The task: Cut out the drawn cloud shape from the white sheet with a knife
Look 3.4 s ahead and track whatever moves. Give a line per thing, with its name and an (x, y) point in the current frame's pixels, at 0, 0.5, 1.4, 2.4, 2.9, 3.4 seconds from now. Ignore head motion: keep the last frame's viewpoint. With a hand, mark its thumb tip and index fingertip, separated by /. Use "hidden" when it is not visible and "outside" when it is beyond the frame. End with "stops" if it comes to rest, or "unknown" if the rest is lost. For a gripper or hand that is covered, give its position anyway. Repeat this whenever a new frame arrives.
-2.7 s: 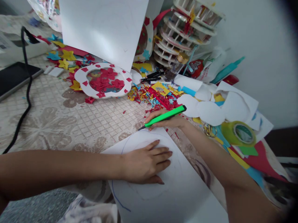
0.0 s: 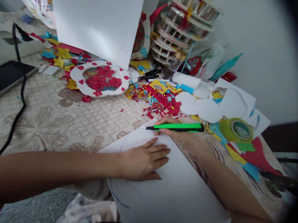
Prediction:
green utility knife: (175, 127) (178, 131) (180, 132) (183, 129) (183, 127) (182, 127)

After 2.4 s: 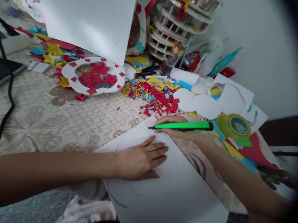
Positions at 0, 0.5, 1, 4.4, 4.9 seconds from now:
green utility knife: (181, 126) (180, 125) (179, 124) (193, 139) (198, 146)
right hand: (162, 132)/(155, 125) (161, 130)/(155, 124) (161, 130)/(154, 124) (175, 132)/(172, 128) (179, 140)/(175, 134)

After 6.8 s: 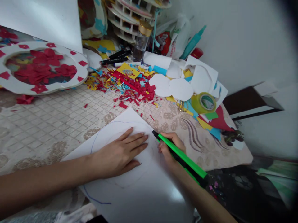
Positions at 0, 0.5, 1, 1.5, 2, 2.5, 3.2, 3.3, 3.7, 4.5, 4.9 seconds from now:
green utility knife: (181, 155) (181, 164) (184, 157) (186, 158) (186, 158) (187, 153) (188, 156) (187, 156) (192, 143) (180, 128) (159, 115)
right hand: (162, 143)/(160, 137) (163, 147)/(162, 140) (163, 145)/(162, 137) (165, 145)/(163, 138) (166, 147)/(163, 139) (168, 144)/(163, 140) (167, 148)/(164, 141) (167, 148)/(164, 141) (167, 137)/(165, 131) (161, 125)/(158, 119) (141, 117)/(139, 112)

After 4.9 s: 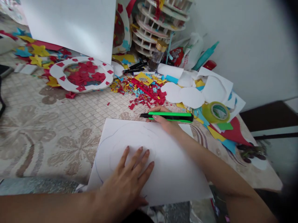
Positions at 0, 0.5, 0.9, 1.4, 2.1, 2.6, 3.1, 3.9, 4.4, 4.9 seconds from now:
green utility knife: (168, 116) (174, 126) (173, 125) (173, 125) (177, 130) (183, 138) (180, 132) (177, 132) (182, 142) (186, 154)
white sheet with drawn cloud outline: (147, 160) (146, 162) (146, 161) (146, 160) (145, 161) (145, 162) (143, 161) (138, 157) stops
left hand: (140, 197)/(154, 165) (138, 151)/(144, 145) (138, 150)/(143, 145) (137, 148)/(146, 140) (137, 148)/(145, 140) (137, 148)/(145, 139) (135, 148)/(142, 140) (133, 148)/(139, 138) stops
right hand: (152, 116)/(150, 113) (158, 127)/(154, 123) (158, 127)/(153, 124) (159, 128)/(152, 126) (162, 131)/(157, 127) (165, 135)/(162, 131) (161, 131)/(158, 127) (160, 132)/(156, 127) (164, 137)/(161, 132) (166, 145)/(165, 138)

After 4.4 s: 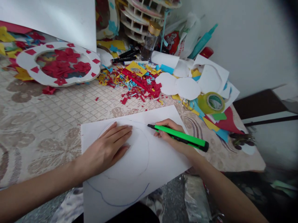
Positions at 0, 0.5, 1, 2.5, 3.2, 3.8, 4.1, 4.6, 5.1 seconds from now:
green utility knife: (178, 136) (182, 147) (183, 158) (178, 176) (187, 176) (185, 173) (186, 172) (187, 171) (186, 176)
left hand: (127, 146)/(133, 134) (127, 145)/(134, 134) (128, 146)/(133, 134) (128, 147)/(133, 134) (128, 147)/(133, 134) (128, 147)/(133, 134) (127, 147)/(133, 134) (127, 147)/(134, 134) (115, 138)/(118, 123)
right hand: (159, 132)/(156, 127) (162, 139)/(161, 132) (164, 145)/(163, 138) (161, 153)/(162, 147) (167, 155)/(168, 147) (166, 155)/(164, 145) (168, 155)/(164, 149) (167, 157)/(165, 148) (167, 159)/(165, 150)

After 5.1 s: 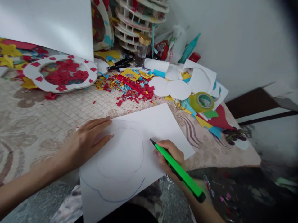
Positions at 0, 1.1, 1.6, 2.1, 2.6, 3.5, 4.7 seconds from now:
green utility knife: (177, 168) (152, 130) (154, 125) (152, 124) (151, 122) (159, 129) (169, 142)
white sheet with drawn cloud outline: (130, 154) (115, 150) (117, 150) (116, 150) (116, 150) (117, 149) (115, 151)
left hand: (110, 136)/(113, 123) (95, 168)/(102, 150) (113, 155)/(121, 144) (113, 155)/(121, 144) (113, 155)/(122, 142) (113, 155)/(123, 142) (111, 160)/(120, 147)
right hand: (160, 154)/(157, 146) (135, 131)/(130, 128) (137, 129)/(134, 124) (136, 130)/(132, 125) (136, 129)/(131, 126) (143, 133)/(139, 128) (146, 140)/(144, 133)

